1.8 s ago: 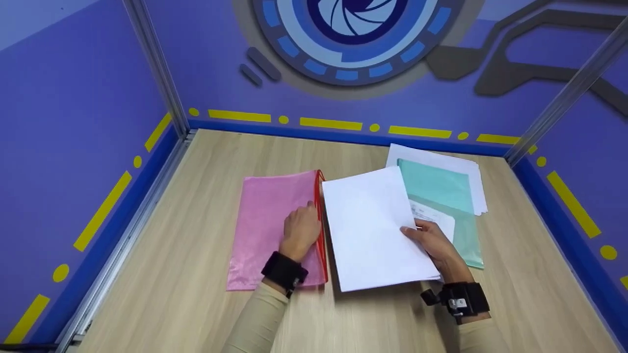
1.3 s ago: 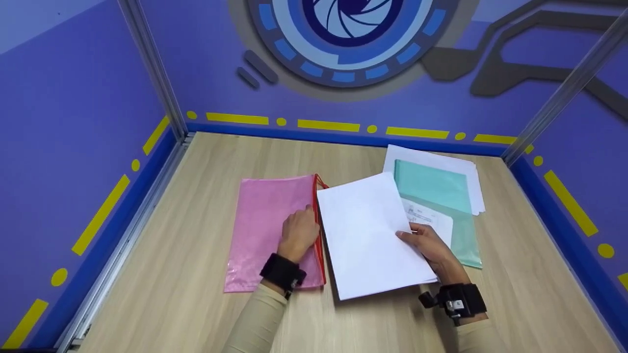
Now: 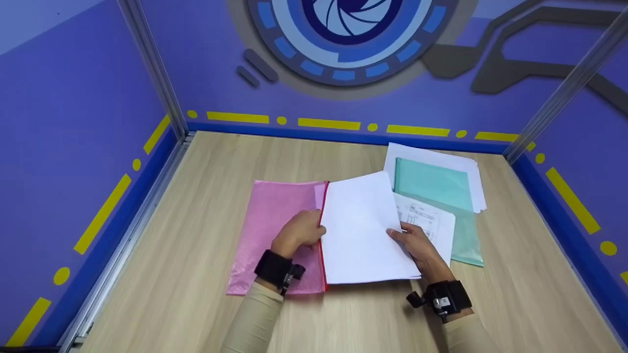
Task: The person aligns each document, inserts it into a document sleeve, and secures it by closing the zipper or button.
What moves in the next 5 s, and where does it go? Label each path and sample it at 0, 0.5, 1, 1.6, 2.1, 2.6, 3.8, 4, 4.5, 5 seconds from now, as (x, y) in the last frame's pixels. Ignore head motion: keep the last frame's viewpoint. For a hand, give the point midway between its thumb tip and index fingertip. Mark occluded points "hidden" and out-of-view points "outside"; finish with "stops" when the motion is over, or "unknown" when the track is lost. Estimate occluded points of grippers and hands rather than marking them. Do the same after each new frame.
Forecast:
pink zipper document pouch: (279, 236) (286, 237) (292, 236) (301, 237) (309, 239) (312, 241) (328, 242) (328, 243) (304, 229) (298, 227)
blank white paper stack: (363, 230) (355, 231) (355, 233) (345, 236) (340, 239) (338, 241) (330, 242) (330, 243) hidden hidden
printed technical drawing sheets: (420, 224) (420, 224) (420, 224) (420, 224) (420, 224) (420, 224) (420, 224) (420, 224) (420, 224) (399, 226)
left hand: (327, 231) (327, 232) (335, 229) (344, 227) (353, 228) (355, 226) (376, 230) (374, 228) (344, 212) (335, 209)
right hand: (390, 231) (385, 230) (383, 233) (374, 237) (369, 240) (367, 242) (365, 255) (363, 252) (370, 239) (386, 245)

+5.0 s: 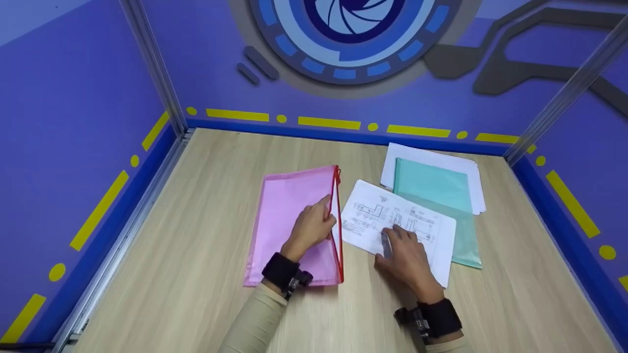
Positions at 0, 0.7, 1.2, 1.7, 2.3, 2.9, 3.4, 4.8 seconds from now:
printed technical drawing sheets: (398, 229) (404, 217) (415, 198) (401, 213) (386, 229) (403, 211) (395, 215) (367, 233)
left hand: (334, 208) (332, 207) (332, 207) (334, 209) (331, 219) (328, 224) (330, 222) (341, 215)
right hand: (385, 246) (398, 230) (431, 215) unknown

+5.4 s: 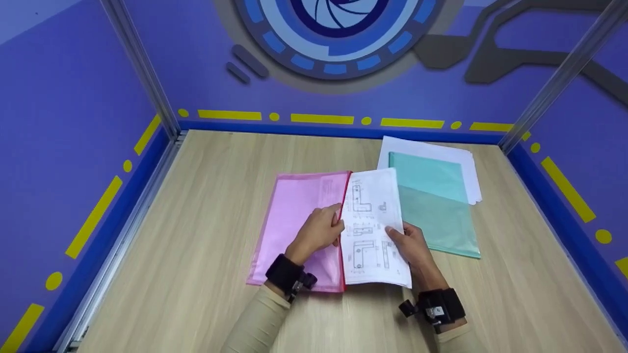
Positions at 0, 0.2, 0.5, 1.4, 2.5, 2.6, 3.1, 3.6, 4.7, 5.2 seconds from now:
pink zipper document pouch: (302, 230) (303, 231) (299, 223) (301, 233) (293, 228) (293, 229) (292, 229) (294, 224) (311, 233) (324, 236)
printed technical drawing sheets: (363, 228) (365, 228) (370, 227) (362, 225) (353, 227) (353, 228) (351, 228) (350, 226) (341, 229) (332, 233)
left hand: (346, 217) (345, 216) (337, 212) (337, 215) (333, 212) (334, 212) (334, 212) (331, 206) (352, 215) (367, 220)
right hand: (389, 227) (392, 225) (397, 225) (390, 225) (337, 262) (335, 264) (368, 234) (390, 228) (374, 236) (368, 240)

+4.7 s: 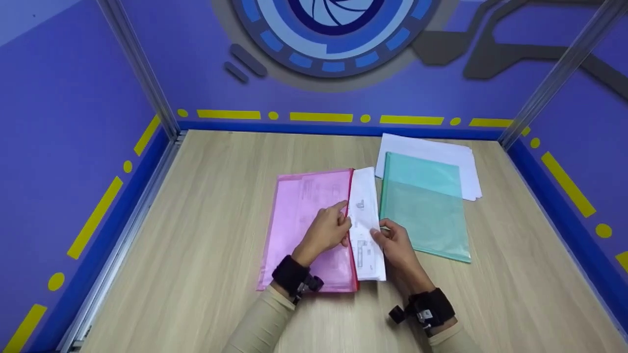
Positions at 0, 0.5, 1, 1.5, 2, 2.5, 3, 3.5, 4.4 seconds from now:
pink zipper document pouch: (311, 230) (324, 234) (328, 236) (328, 228) (357, 239) (380, 218) (382, 219) (378, 240) (377, 221)
printed technical drawing sheets: (341, 227) (332, 231) (331, 235) hidden hidden hidden hidden hidden hidden
left hand: (352, 213) (366, 217) (368, 218) (360, 203) (305, 174) (326, 191) (331, 197) (342, 194) (333, 182)
right hand: (374, 234) (368, 237) (368, 229) (368, 228) (385, 210) (360, 191) (328, 195) (335, 198) (350, 185)

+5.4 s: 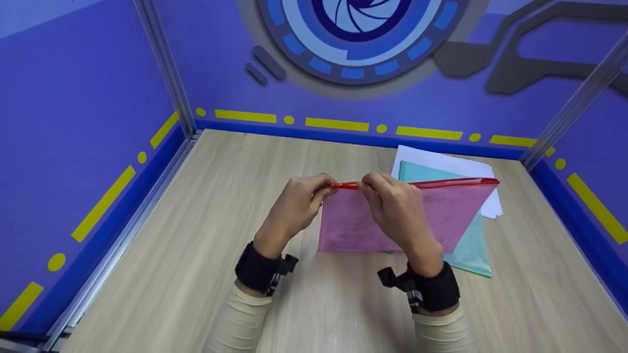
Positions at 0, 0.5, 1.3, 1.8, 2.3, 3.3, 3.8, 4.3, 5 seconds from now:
pink zipper document pouch: (402, 218) (398, 217) (394, 216) (391, 217) (390, 216) (382, 215) (377, 214) (373, 212) (362, 218)
left hand: (340, 195) (337, 194) (332, 192) (330, 192) (329, 191) (321, 188) (314, 186) (308, 179) (330, 191)
right hand: (363, 192) (371, 188) (376, 187) (382, 185) (387, 183) (399, 179) (402, 179) (399, 181) (385, 187)

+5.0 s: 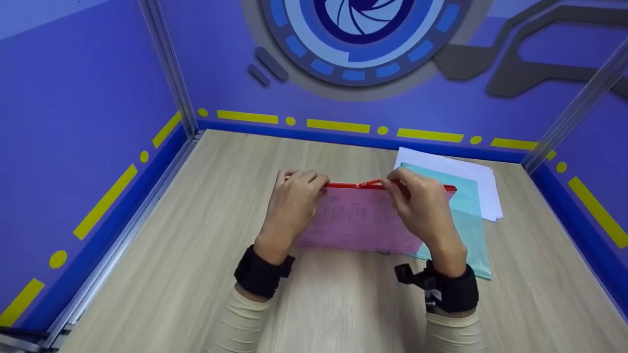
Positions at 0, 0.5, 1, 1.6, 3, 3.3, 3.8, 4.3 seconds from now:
pink zipper document pouch: (362, 218) (359, 216) (355, 215) (354, 216) (341, 213) stops
left hand: (330, 191) (325, 189) (323, 189) (321, 189) (305, 185) stops
right hand: (385, 188) (396, 185) (399, 184) (407, 183) (424, 178) (426, 178) (434, 177) (442, 175)

